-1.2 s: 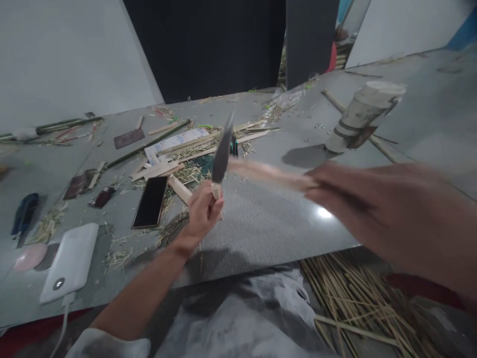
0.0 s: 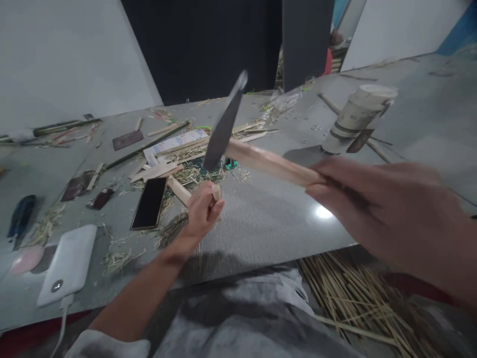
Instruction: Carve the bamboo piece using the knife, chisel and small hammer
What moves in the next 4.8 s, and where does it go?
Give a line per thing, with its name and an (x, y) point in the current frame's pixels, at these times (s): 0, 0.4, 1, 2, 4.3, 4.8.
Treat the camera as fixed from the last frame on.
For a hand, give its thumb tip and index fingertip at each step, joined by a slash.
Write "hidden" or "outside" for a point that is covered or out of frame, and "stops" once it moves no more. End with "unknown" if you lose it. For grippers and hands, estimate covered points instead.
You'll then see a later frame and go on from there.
small hammer with wooden handle: (265, 162) (266, 165) (270, 162) (269, 163) (266, 177) (268, 187)
right hand: (299, 190)/(320, 205) (296, 191)/(319, 203) (297, 190)/(323, 205) (300, 192)/(321, 206) (292, 203)/(310, 213) (295, 206)/(305, 214)

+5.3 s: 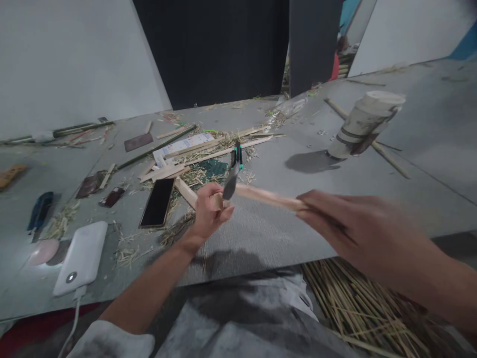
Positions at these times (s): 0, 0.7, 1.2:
small hammer with wooden handle: (268, 198) (289, 186) (286, 161)
right hand: (299, 211)/(310, 219) (305, 210)/(311, 216) (302, 179)/(311, 193)

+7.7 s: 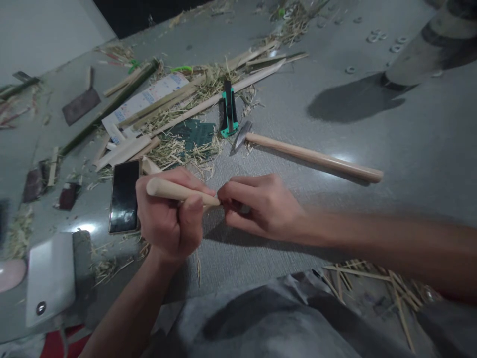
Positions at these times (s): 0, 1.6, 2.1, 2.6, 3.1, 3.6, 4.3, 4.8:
small hammer with wooden handle: (302, 155) (302, 155) (302, 155) (298, 153) (304, 136) hidden hidden hidden
wooden-handled chisel: hidden hidden hidden (201, 203) (208, 208) (212, 188) stops
short flat bamboo piece: (212, 207) hidden hidden (227, 210) (227, 222) hidden hidden hidden
right hand: (225, 211)/(227, 212) (222, 205)/(219, 207) (219, 202)/(219, 206) (264, 157)/(263, 150) (318, 144)/(321, 152) unknown

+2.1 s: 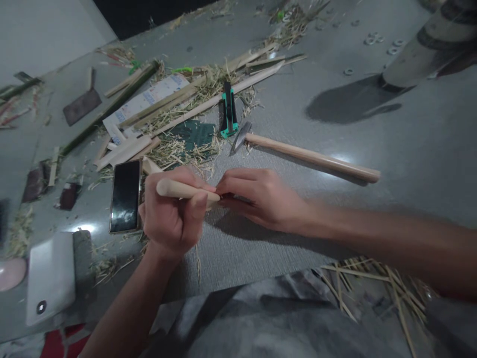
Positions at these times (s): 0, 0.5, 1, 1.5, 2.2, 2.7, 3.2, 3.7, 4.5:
small hammer with wooden handle: (300, 154) (297, 153) (303, 136) hidden hidden hidden hidden (346, 167) (381, 145)
wooden-handled chisel: hidden (202, 202) (208, 206) (212, 187) (211, 186) (212, 187) (218, 188) (221, 186) (225, 187)
short flat bamboo piece: hidden (227, 209) (226, 220) hidden hidden hidden hidden hidden hidden
right hand: (219, 202)/(219, 205) (264, 157)/(263, 150) (316, 144)/(319, 152) unknown

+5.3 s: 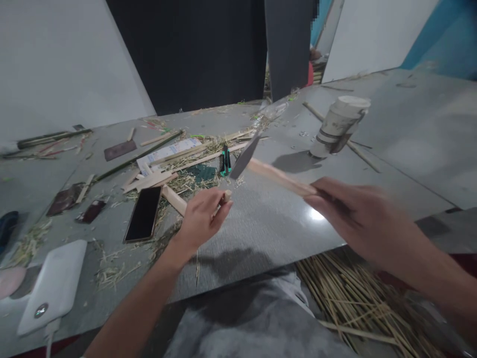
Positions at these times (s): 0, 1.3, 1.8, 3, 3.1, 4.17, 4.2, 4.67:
small hammer with wooden handle: (279, 178) (280, 184) (283, 181) (245, 186) (242, 185) (269, 175) (269, 176) (257, 181)
wooden-handled chisel: (227, 195) (227, 197) (227, 198) (194, 217) (194, 220) (194, 233) (193, 229) (188, 213)
left hand: (230, 200)/(223, 208) (230, 201)/(225, 208) (231, 202)/(227, 207) (201, 219)/(185, 208) (201, 228)/(183, 209) (218, 224)/(214, 218) (216, 223)/(212, 216) (201, 212)/(200, 208)
right hand: (304, 199)/(327, 212) (298, 205)/(318, 219) (298, 205)/(313, 217) (227, 236)/(233, 214) (226, 235)/(232, 219) (233, 225)/(251, 213) (233, 225)/(251, 213) (230, 219)/(249, 212)

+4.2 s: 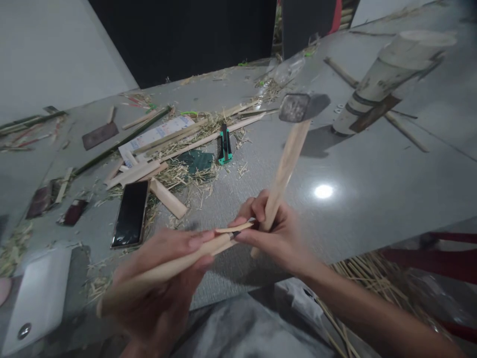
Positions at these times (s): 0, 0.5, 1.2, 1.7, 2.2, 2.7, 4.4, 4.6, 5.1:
small hammer with wooden handle: (285, 171) (266, 177) (270, 169) (288, 169) (291, 172) (295, 176) (317, 158) (331, 149) (315, 150)
wooden-handled chisel: (170, 271) (169, 232) (214, 199) (228, 182) (230, 179) (231, 182) (227, 190) (226, 190) (209, 199)
short flat bamboo piece: (222, 240) (205, 241) (224, 209) (230, 190) (230, 191) (230, 192) (233, 189) (232, 189) (215, 202)
left hand: (208, 248)/(198, 246) (190, 226)/(186, 221) (226, 208)/(223, 212) (231, 197)/(225, 209) (232, 198)/(226, 211) (232, 201)/(226, 211) (238, 198)/(227, 210) (235, 198)/(224, 209) (201, 212)/(207, 201)
right hand: (233, 245)/(258, 223) (229, 233)/(254, 219) (251, 195)/(256, 197) (331, 193)/(345, 208) (334, 198)/(347, 212) (337, 200)/(351, 217) (334, 203)/(339, 215) (349, 196)/(353, 212) (345, 196)/(333, 207)

